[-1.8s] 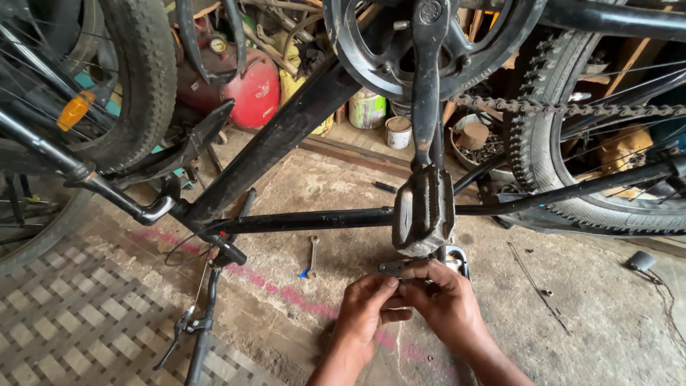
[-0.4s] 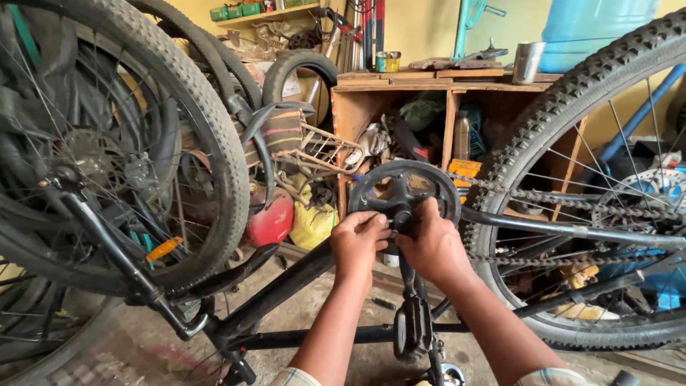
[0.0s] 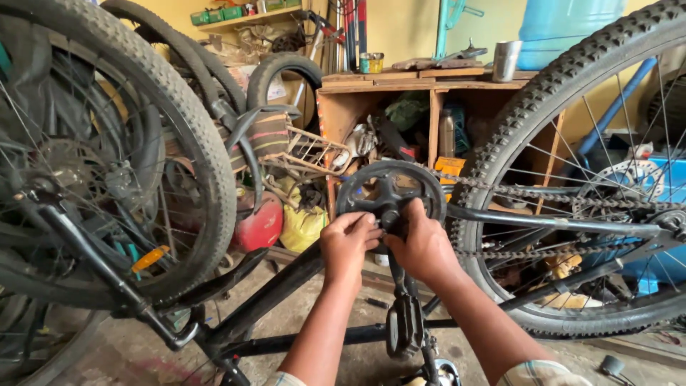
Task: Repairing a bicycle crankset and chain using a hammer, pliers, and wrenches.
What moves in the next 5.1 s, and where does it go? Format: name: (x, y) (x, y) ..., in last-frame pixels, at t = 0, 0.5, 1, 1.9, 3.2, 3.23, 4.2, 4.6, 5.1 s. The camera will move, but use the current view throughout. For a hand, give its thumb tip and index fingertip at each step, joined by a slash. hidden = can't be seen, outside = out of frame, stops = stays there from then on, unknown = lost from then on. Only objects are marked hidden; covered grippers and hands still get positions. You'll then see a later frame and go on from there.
left hand: (370, 215)/(372, 214) (374, 220)/(377, 218) (377, 221)/(381, 221) (373, 223)/(377, 216) (374, 220)/(373, 213) (374, 219)/(372, 212) (373, 219)/(374, 217) (376, 226)/(374, 214) (380, 228)/(377, 224)

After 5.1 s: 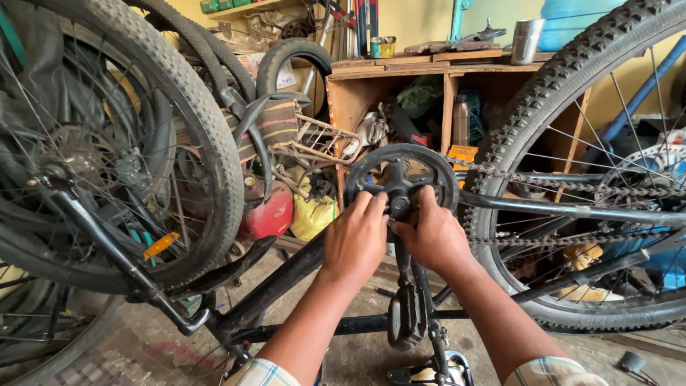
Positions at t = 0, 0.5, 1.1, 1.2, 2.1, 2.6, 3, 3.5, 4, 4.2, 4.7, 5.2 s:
black chainring with crank arm and pedal: (400, 197) (399, 199) (399, 199) (399, 199) (401, 198) (401, 197) (400, 197) (401, 199) (402, 195) (409, 194) (404, 222) hidden
left hand: (385, 216)/(382, 212) (376, 216)/(384, 204) (380, 207)/(382, 202) (378, 210)/(382, 203) (379, 220)/(381, 201) (379, 215)/(385, 204) (386, 209)/(385, 202) (385, 210)/(383, 210) (383, 246)/(382, 242) (386, 259)/(384, 253) outside outside
right hand: (398, 228)/(418, 204) (398, 228)/(419, 205) (396, 228)/(418, 204) (397, 228)/(418, 204) (399, 227)/(419, 204) (399, 227)/(419, 202) (398, 226)/(419, 204) (399, 226)/(420, 205) (400, 221)/(419, 201) (415, 231)/(428, 210) (604, 382)/(599, 355) outside

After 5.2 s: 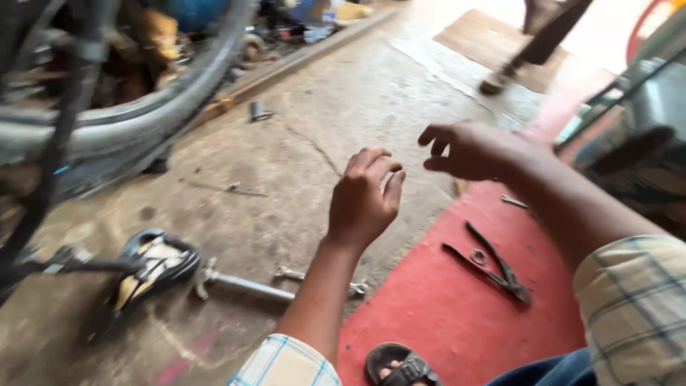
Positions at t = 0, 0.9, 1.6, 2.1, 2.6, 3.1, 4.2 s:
red and black slip-joint pliers: (495, 270) (495, 270) (495, 270) (495, 270) (500, 247) (311, 183) outside
small silver wrench: (514, 202) (514, 202) (514, 202) (498, 177) (515, 162) (515, 162) hidden
left hand: (399, 174)/(397, 170) (530, 179)/(529, 173) (508, 175)/(505, 166) (447, 167)/(443, 161) (342, 186)/(341, 186) (235, 103)/(291, 115) outside
right hand: (426, 166)/(424, 143) (542, 205)/(550, 198) (505, 211)/(517, 197) (491, 214)/(510, 194) (487, 240)/(489, 213) (319, 178)/(278, 182) outside

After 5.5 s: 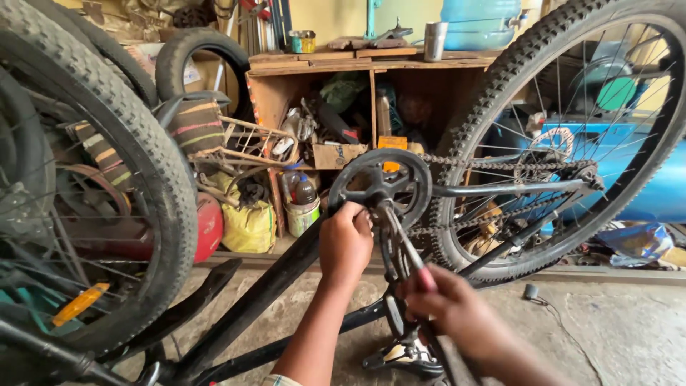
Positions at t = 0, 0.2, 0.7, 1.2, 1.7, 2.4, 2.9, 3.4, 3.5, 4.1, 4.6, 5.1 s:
black chainring with crank arm and pedal: (381, 197) (387, 200) (391, 205) (385, 201) (422, 201) (415, 194) (416, 195) (414, 196) stops
red and black slip-joint pliers: (413, 273) (418, 288) (478, 286) (607, 286) (507, 281) (483, 235) (473, 242) (515, 245) (505, 249) (491, 248) (467, 244) (462, 247)
left hand: (365, 210)/(367, 215) (376, 233)/(377, 240) (415, 266)/(395, 285) (533, 166)/(541, 210) (370, 70)/(440, 121) (418, 150)/(399, 147) (420, 151)/(396, 137) (418, 152)/(387, 131) (419, 152)/(389, 130) (419, 154)/(391, 138) stops
right hand: (408, 303)/(402, 294) (415, 307)/(409, 291) (482, 310)/(471, 276) (600, 308)/(578, 275) (495, 310)/(491, 296) (463, 256)/(445, 236) (452, 255)/(440, 240) (470, 225)/(472, 259) (472, 239)/(471, 267) (459, 235)/(453, 249) (448, 252)/(445, 244) (441, 254)/(440, 249)

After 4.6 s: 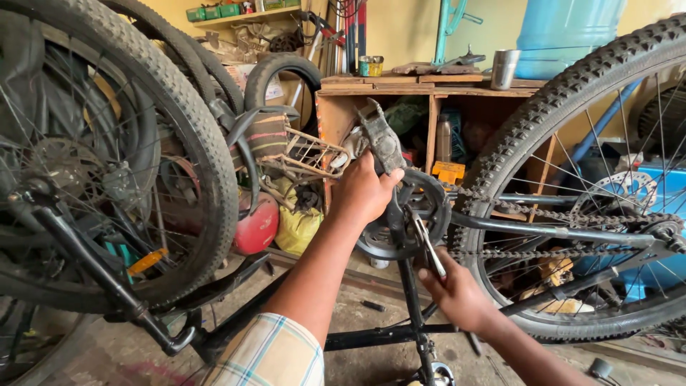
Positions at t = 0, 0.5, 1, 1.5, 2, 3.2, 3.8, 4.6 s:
black chainring with crank arm and pedal: (400, 216) (398, 213) (399, 213) (400, 211) (399, 212) (398, 211) (389, 202) (393, 222)
red and black slip-joint pliers: (435, 268) (433, 270) (433, 276) (430, 267) (432, 267) (434, 275) (415, 369) outside
left hand: (400, 174)/(378, 156) (398, 171)/(378, 153) (400, 170)/(378, 154) (400, 170)/(379, 155) (399, 169)/(376, 154) (400, 169)/(376, 155) (333, 188)/(334, 204) outside
right hand: (421, 274)/(425, 266) (416, 274)/(422, 271) (413, 277)/(419, 285) (416, 279)/(416, 273) (413, 274)/(417, 266) (424, 294)/(426, 295) (407, 380)/(409, 358) outside

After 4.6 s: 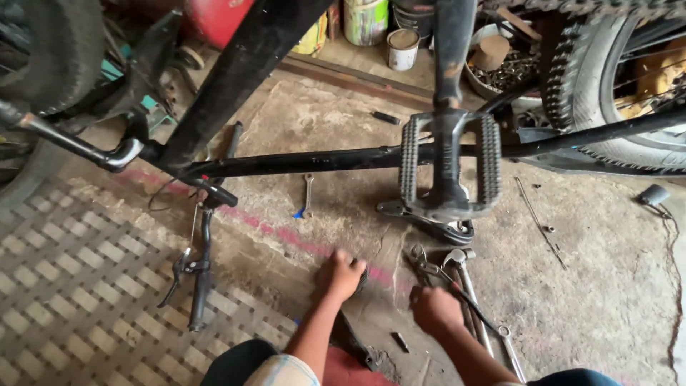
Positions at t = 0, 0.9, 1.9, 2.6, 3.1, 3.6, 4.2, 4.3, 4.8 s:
red and black slip-joint pliers: (448, 287) (469, 280) stops
single crank arm with black pedal: (347, 311) (335, 276) hidden hidden hidden outside outside outside outside
metal cotter pin: (401, 342) (395, 278) hidden hidden outside outside outside outside outside
left hand: (363, 258)/(348, 252) (337, 289)/(336, 286) unknown
right hand: (416, 299)/(424, 298) (401, 272)/(405, 257) unknown

